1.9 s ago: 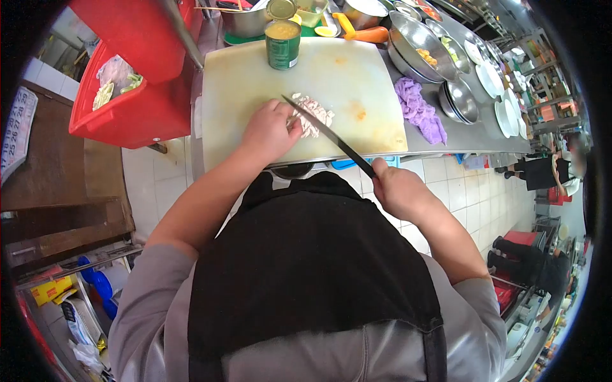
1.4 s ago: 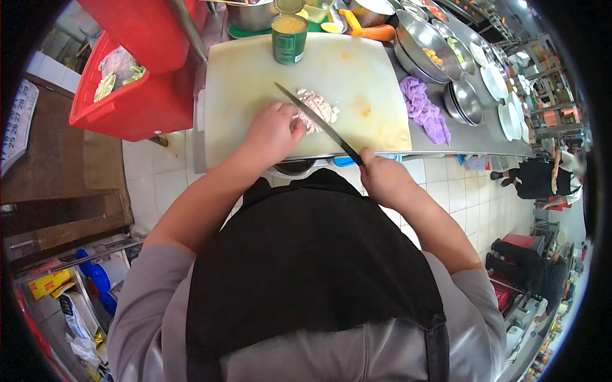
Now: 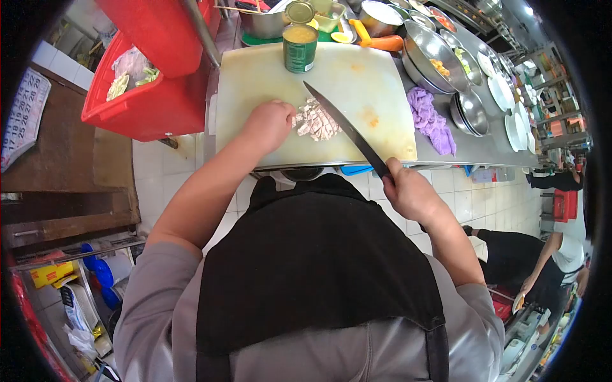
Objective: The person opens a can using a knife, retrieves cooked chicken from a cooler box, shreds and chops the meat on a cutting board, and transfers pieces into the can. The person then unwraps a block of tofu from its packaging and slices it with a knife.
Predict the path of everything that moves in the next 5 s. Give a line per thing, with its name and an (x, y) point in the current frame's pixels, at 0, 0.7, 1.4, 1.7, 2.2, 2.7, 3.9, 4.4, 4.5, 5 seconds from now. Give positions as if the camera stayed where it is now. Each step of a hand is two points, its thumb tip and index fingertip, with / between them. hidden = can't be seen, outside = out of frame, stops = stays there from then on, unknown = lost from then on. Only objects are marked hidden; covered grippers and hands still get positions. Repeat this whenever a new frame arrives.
black-handled kitchen knife: (352, 134) (334, 147) (374, 97) stops
steel colander with fried pieces: (435, 57) (435, 57) (435, 57) (436, 55) (461, 48) (437, 60) stops
left hand: (288, 119)/(289, 117) (267, 123)/(264, 123) (280, 98)/(282, 102) (350, 81)/(350, 80) (426, 52)/(422, 45) (272, 55)/(272, 58) (277, 11)/(291, 15) (292, 21)/(295, 26) (292, 19)/(292, 25) (291, 27)/(289, 21)
right hand: (387, 181)/(392, 172) (373, 188)/(377, 181) (403, 113)/(408, 107) (441, 85)/(441, 77) (467, 83)/(467, 78) (363, 143)/(358, 101) (293, 29)/(303, 22) (312, 26)/(310, 22) (323, 33)/(320, 34) (308, 128)/(301, 113)

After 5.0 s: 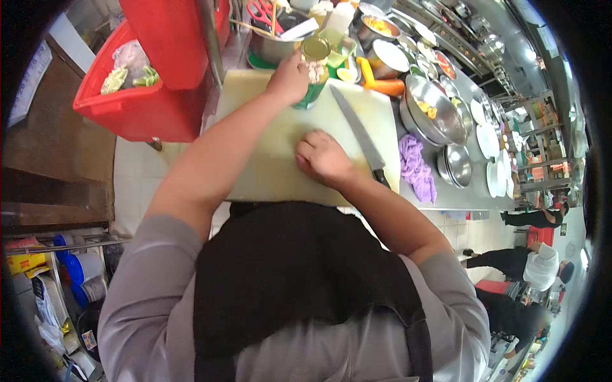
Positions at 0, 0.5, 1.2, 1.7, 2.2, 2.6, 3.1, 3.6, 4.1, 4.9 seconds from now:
pile of chopped chicken: (304, 158) (312, 154) (310, 73) stops
left hand: (304, 61)/(302, 53) (291, 58)/(288, 53) (266, 93)/(258, 76) (265, 95)/(256, 79) unknown
right hand: (300, 167)/(296, 151) (310, 160)/(310, 148) (326, 154)/(329, 148) (323, 151)/(329, 148) (322, 148)/(329, 144) (324, 151)/(329, 147) (335, 160)/(330, 147) (337, 158)/(331, 152) (336, 136)/(331, 126) (314, 70)/(313, 55)

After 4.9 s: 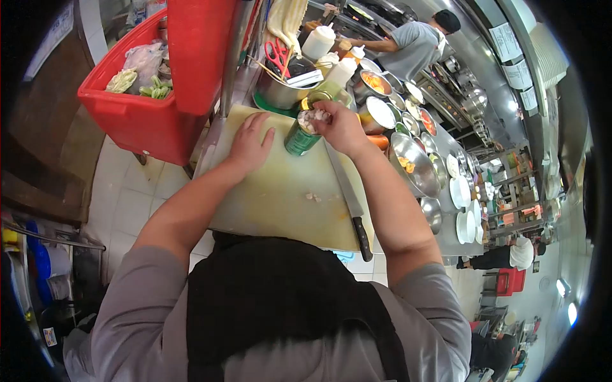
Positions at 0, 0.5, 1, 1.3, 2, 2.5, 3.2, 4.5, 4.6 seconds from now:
left hand: (272, 130)/(266, 114) (307, 126)/(308, 106) (286, 136)/(282, 115) (276, 140)/(270, 119) (273, 160)/(268, 137) (285, 168)/(283, 145) (320, 204)/(318, 197) (299, 184)/(294, 183) (290, 177)/(285, 176)
right hand: (316, 123)/(318, 109) (320, 126)/(323, 114) (315, 195)/(311, 187) (335, 196)/(329, 190) (338, 204)/(335, 197) (332, 204)/(334, 202) (333, 200)/(330, 198) (337, 189)/(332, 182) (343, 193)/(339, 187)

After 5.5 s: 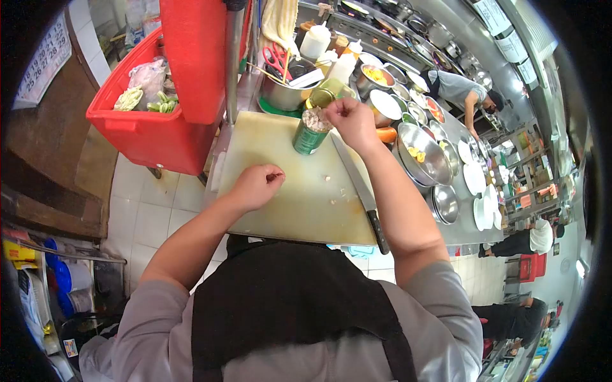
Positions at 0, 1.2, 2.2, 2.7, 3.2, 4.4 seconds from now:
black-handled kitchen knife: (363, 194) (335, 229) (327, 265) (346, 297) (427, 267) (443, 234)
left hand: (282, 178)/(281, 176) (270, 203)/(273, 193) (288, 206)/(284, 202) (315, 205)/(309, 207) (410, 174)/(406, 149) (414, 165)/(411, 152)
right hand: (328, 113)/(330, 113) (345, 275)/(351, 258) (324, 271)/(326, 251) (339, 293)/(327, 276) (423, 292)/(418, 279) (429, 276)/(437, 258)

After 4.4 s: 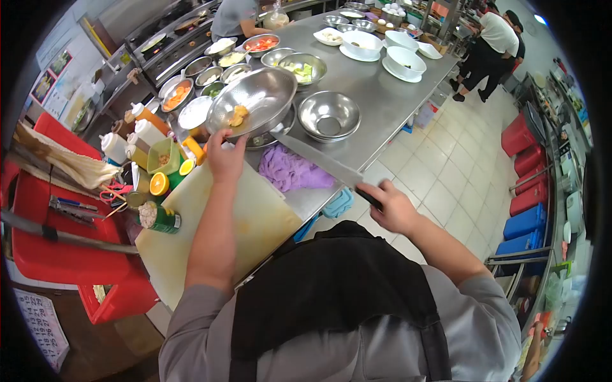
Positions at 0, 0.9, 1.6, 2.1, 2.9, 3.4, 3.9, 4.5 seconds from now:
black-handled kitchen knife: (331, 167) (372, 167) (374, 209) (293, 200) (258, 200) stops
open green tin can: (161, 219) (161, 219) (161, 219) (161, 219) (170, 212) (344, 132) (379, 97) (348, 55)
pile of chopped chicken: (148, 215) (148, 215) (148, 215) (148, 215) (159, 208) (342, 119) (381, 88) (350, 45)
purple cloth: (293, 170) (338, 197) (295, 167) (293, 177) stops
left hand: (245, 138)/(229, 134) (336, 187)/(344, 188) (302, 169)/(290, 162) (188, 232)/(165, 238) (182, 205)/(153, 210) (360, 133)/(338, 118) (391, 99)/(372, 86) (360, 81)/(348, 79)
right hand: (376, 209)/(362, 187) (406, 215)/(405, 197) (411, 239)/(409, 225) (349, 227)/(340, 210) (357, 204)/(354, 185) (464, 194)/(462, 186) (475, 158)/(474, 154) (453, 79)/(452, 80)

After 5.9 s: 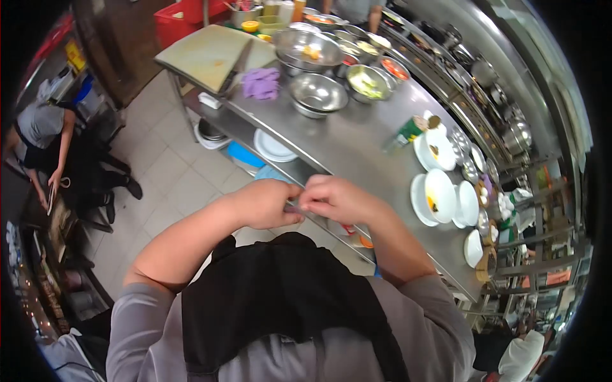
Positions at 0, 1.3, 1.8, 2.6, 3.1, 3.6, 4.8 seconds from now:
steel colander with fried pieces: (309, 49) (302, 42) (231, 32) stops
blue and red plastic tofu wrapper: (294, 205) (201, 44) (196, 44) (258, 49) (264, 46) (272, 43) (272, 27)
white tofu block: hidden (204, 52) (198, 44) (256, 42) (260, 42) (260, 41) (236, 37)
left hand: (300, 223)/(301, 200) (190, 44)/(201, 49) (191, 34)/(201, 40) (242, 26)/(256, 39) (248, 27)/(263, 40) (249, 24)/(266, 38) (230, 24)/(246, 33)
right hand: (308, 209)/(305, 205) (293, 57)/(294, 56) (235, 39)/(236, 32) (272, 37)/(266, 43) (274, 36)/(273, 40) (273, 33)/(274, 39) (223, 77)/(239, 67)

